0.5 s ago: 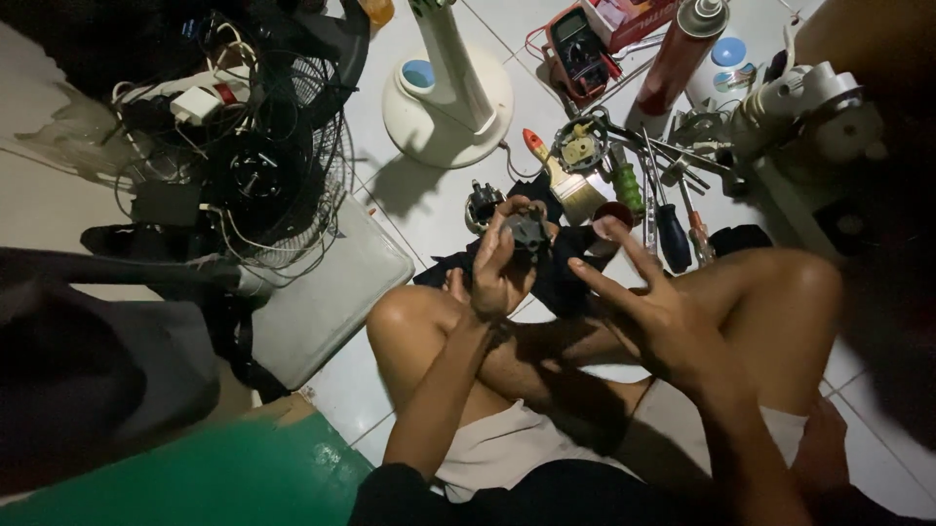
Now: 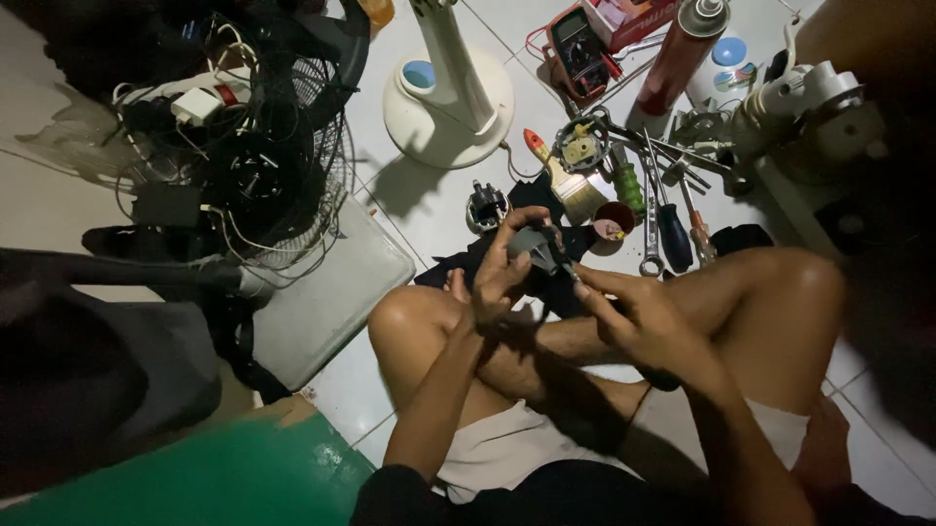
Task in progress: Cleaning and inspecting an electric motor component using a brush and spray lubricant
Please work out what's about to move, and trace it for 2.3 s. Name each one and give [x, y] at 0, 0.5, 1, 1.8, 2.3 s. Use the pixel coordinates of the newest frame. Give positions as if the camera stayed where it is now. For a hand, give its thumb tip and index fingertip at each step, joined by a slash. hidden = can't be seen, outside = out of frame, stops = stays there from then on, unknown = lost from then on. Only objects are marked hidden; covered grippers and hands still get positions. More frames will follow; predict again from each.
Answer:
small gray motor component: [538, 247] [551, 240] [548, 237] [555, 247] [560, 254]
screwdriver with red and black handle: [617, 327] [613, 331] [611, 309] [626, 339] hidden
black cloth rag: [560, 288] [560, 288] [560, 288] [574, 298] [601, 288]
left hand: [529, 260]/[548, 212] [548, 248]/[563, 203] [544, 246]/[558, 201] [565, 280]/[544, 201] [573, 293]/[556, 222]
right hand: [586, 295]/[565, 275] [591, 276]/[575, 286] [581, 269]/[571, 272] [604, 294]/[591, 308] [635, 285]/[619, 280]

